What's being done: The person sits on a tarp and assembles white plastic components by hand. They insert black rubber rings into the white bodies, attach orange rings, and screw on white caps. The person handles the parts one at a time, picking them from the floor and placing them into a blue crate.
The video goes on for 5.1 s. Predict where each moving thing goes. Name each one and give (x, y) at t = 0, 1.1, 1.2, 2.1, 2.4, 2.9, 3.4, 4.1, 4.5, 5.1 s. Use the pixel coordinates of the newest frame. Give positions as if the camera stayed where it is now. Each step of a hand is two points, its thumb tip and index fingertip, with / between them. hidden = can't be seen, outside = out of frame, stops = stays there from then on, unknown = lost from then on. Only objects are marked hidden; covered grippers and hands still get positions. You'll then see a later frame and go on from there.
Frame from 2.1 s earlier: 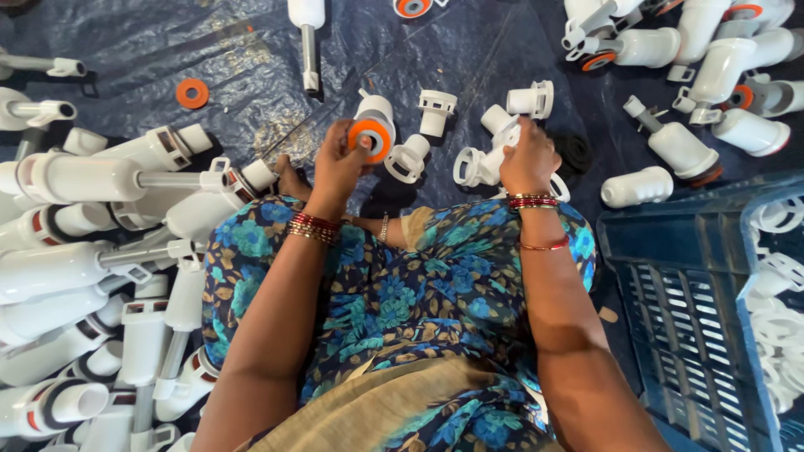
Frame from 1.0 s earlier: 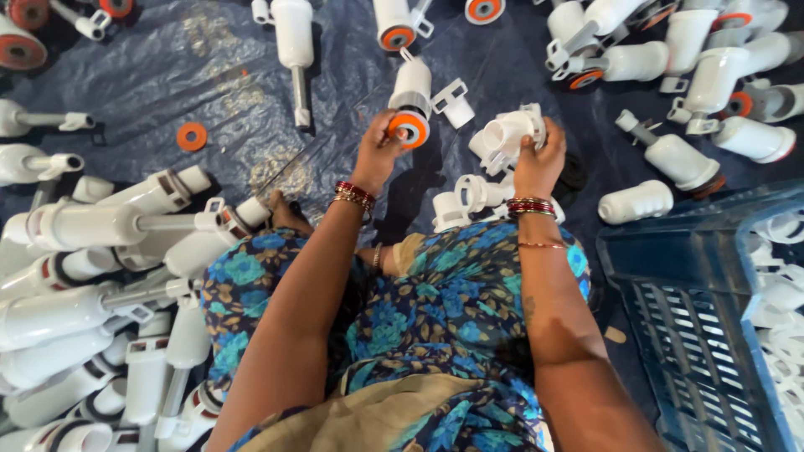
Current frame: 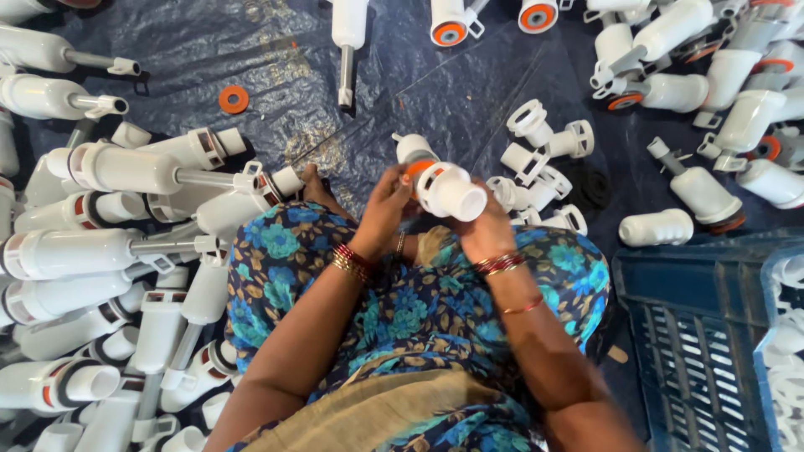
white valve body with orange ring: (417, 159) (419, 160) (420, 158) (426, 154) (427, 156) (430, 152) (427, 157) (425, 149) (432, 154) (434, 156)
white slotted cap: (451, 192) (438, 207) (439, 208) (431, 206) (431, 210) (435, 198) (435, 221) (431, 194) (425, 202) (410, 184)
left hand: (407, 177)/(413, 166) (421, 191)/(424, 176) (424, 194)/(427, 178) (418, 191)/(415, 176) (422, 195)/(422, 179) (421, 188)/(417, 174) (424, 207)/(427, 189) (436, 218)/(416, 171) (440, 235)/(420, 177) (404, 193)/(400, 158)
right hand: (468, 192)/(457, 180) (458, 196)/(453, 184) (458, 194)/(453, 183) (446, 198)/(448, 185) (443, 199)/(444, 185) (455, 190)/(452, 177) (434, 208)/(440, 190) (449, 195)/(451, 182) (442, 201)/(445, 183) (445, 203)/(457, 166)

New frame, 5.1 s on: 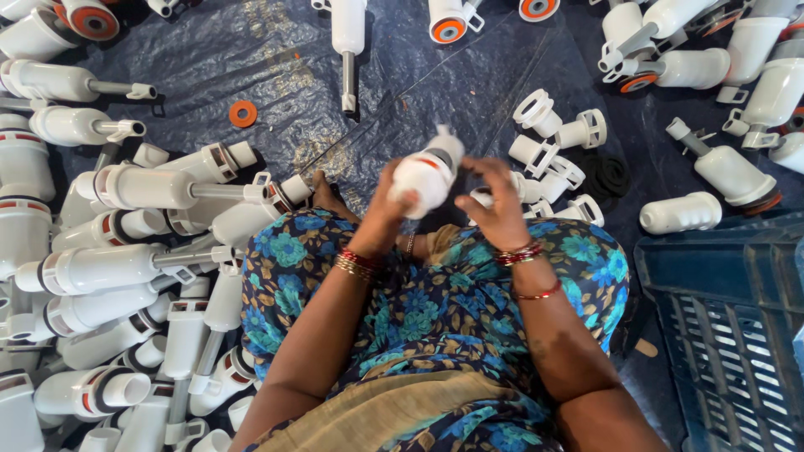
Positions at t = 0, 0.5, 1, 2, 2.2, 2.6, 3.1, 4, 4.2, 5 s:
white valve body with orange ring: (441, 153) (447, 159) (433, 167) (422, 177) (418, 176) (420, 177) (425, 189) (429, 198) (420, 193) (419, 199)
white slotted cap: (418, 183) (371, 160) (377, 162) (369, 169) (367, 169) (370, 171) (376, 176) (376, 183) (370, 179) (366, 182)
left hand: (412, 193)/(408, 158) (313, 147)/(385, 142) (384, 157)/(393, 148) (365, 157)/(380, 147) (364, 157)/(378, 151) (371, 161)/(382, 148) (390, 172)/(394, 149) (393, 189)/(386, 160) (374, 169)/(369, 152) (378, 186)/(367, 164)
right hand: (456, 200)/(465, 161) (461, 186)/(463, 136) (433, 193)/(437, 141) (421, 203)/(418, 146) (419, 203)/(416, 147) (421, 202)/(416, 148) (424, 215)/(416, 158) (412, 235)/(413, 165) (413, 223)/(415, 161) (403, 230)/(399, 166)

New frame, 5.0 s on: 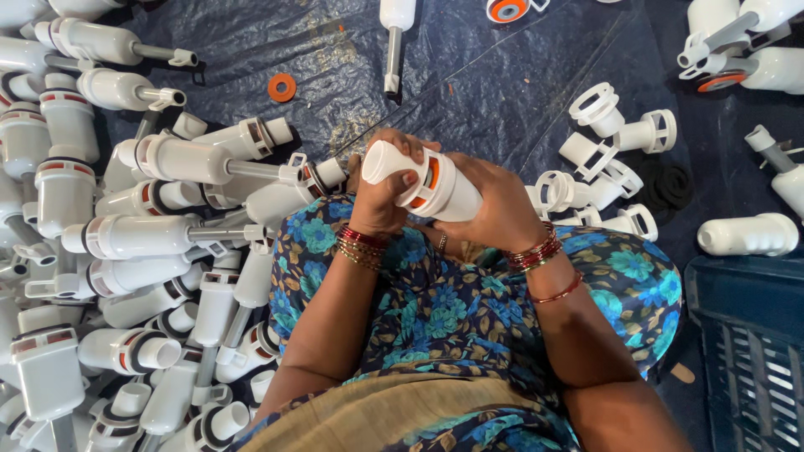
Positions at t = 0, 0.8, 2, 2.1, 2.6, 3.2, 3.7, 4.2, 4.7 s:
white valve body with orange ring: (456, 195) (439, 185) (450, 194) (454, 217) (448, 211) (445, 189) (445, 240) (455, 234) (440, 248)
white slotted cap: (402, 172) (394, 159) (401, 173) (405, 194) (409, 178) (407, 179) (393, 257) (413, 241) (390, 256)
left hand: (415, 178)/(405, 153) (408, 146)/(398, 132) (421, 166)/(406, 145) (426, 215)/(416, 184) (421, 191)/(416, 158) (435, 173)/(412, 150) (432, 259)/(385, 209) (455, 260)/(441, 220) (433, 258)/(410, 229)
right hand: (436, 225)/(438, 158) (420, 205)/(445, 143) (424, 220)/(445, 150) (431, 257)/(420, 182) (421, 245)/(419, 172) (405, 210)/(433, 155) (407, 251)/(421, 204) (411, 267)/(412, 207) (398, 270)/(415, 211)

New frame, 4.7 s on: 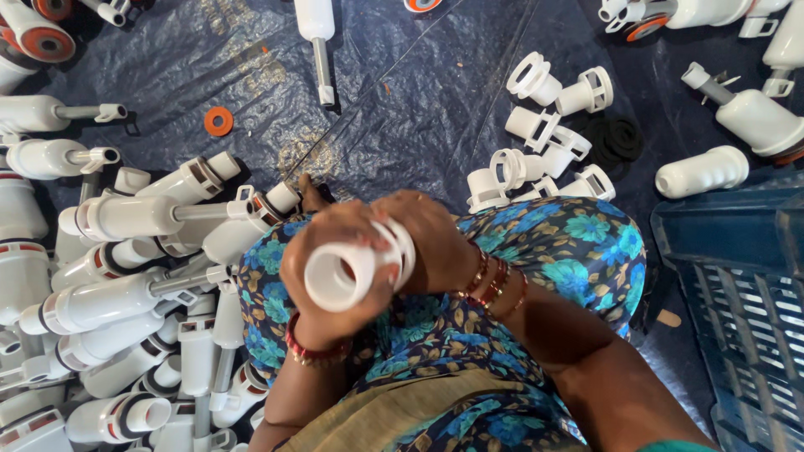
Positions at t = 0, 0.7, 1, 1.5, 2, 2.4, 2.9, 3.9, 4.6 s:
white valve body with orange ring: (402, 249) (423, 165) (425, 152) (429, 163) (440, 174) (438, 169) (460, 164) (223, 193) hidden
white slotted cap: (354, 267) (407, 165) (409, 153) (432, 149) (441, 159) (439, 153) (460, 150) (213, 174) hidden
black rubber ring: hidden hidden hidden (600, 93) (437, 151) (439, 156) (460, 153) hidden hidden
left hand: (392, 262)/(362, 239) (437, 180)/(413, 146) (436, 166)/(414, 134) (453, 175)/(428, 125) (423, 157)/(432, 126) (416, 158)/(432, 119) (438, 142)/(444, 115) (236, 171)/(173, 185) (352, 103)/(335, 90)
right hand: (370, 278)/(373, 216) (602, 95)/(619, 85) (605, 135)/(633, 131) (611, 70)/(604, 80) (448, 167)/(444, 135) (443, 175)/(438, 126) (436, 170)/(452, 120) (493, 122)/(493, 87) (448, 139)/(454, 120)

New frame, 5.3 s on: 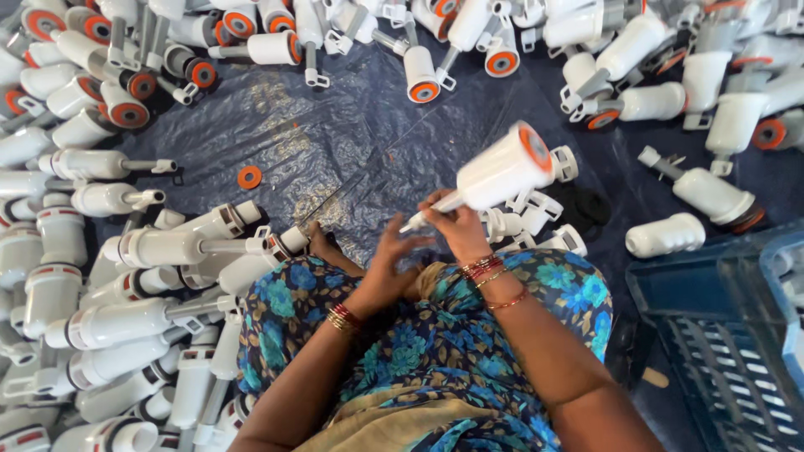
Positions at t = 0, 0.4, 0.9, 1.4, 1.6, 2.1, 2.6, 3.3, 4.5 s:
white valve body with orange ring: (500, 169) (407, 211) (418, 215) (393, 211) (397, 215) (401, 216) (398, 213) (408, 197) (421, 195)
white slotted cap: (501, 223) (501, 223) (501, 223) (501, 223) (494, 224) (494, 220) (453, 168) (414, 229) (427, 246)
left hand: (420, 263)/(423, 236) (406, 239)/(362, 186) (417, 239)/(393, 198) (374, 219)/(353, 204) (375, 218)/(364, 215) (382, 220)/(381, 216) (382, 217)/(381, 209) (405, 222)/(414, 206) (432, 234)/(423, 217)
right hand: (425, 209)/(428, 199) (443, 212)/(436, 197) (455, 205)/(446, 193) (452, 209)/(459, 180) (486, 218)/(499, 194) (490, 213)/(504, 201) (453, 202)/(467, 178) (439, 221)/(440, 206) (443, 230)/(444, 217)

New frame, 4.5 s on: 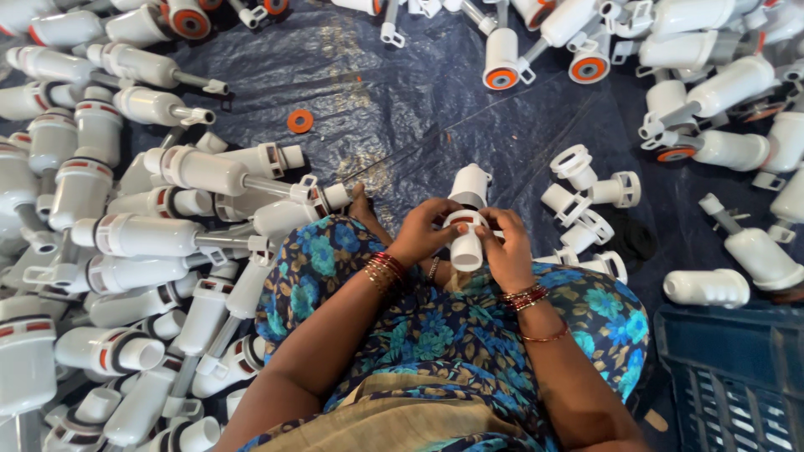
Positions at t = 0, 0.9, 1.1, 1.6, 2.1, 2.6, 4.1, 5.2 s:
white slotted cap: (465, 240) (469, 240) (469, 246) (468, 236) (472, 255) (475, 235) (471, 267) (467, 268)
left hand: (464, 228)/(458, 208) (463, 229)/(463, 207) (461, 234)/(467, 214) (464, 225)/(461, 203) (473, 240)/(470, 219) (472, 229)/(465, 207) (467, 253)/(472, 235) (463, 256)/(466, 238)
right hand: (476, 227)/(481, 214) (476, 230)/(480, 211) (469, 236)/(478, 217) (481, 230)/(485, 212) (474, 242)/(481, 228) (490, 228)/(490, 212) (467, 257)/(477, 236) (467, 259)/(476, 239)

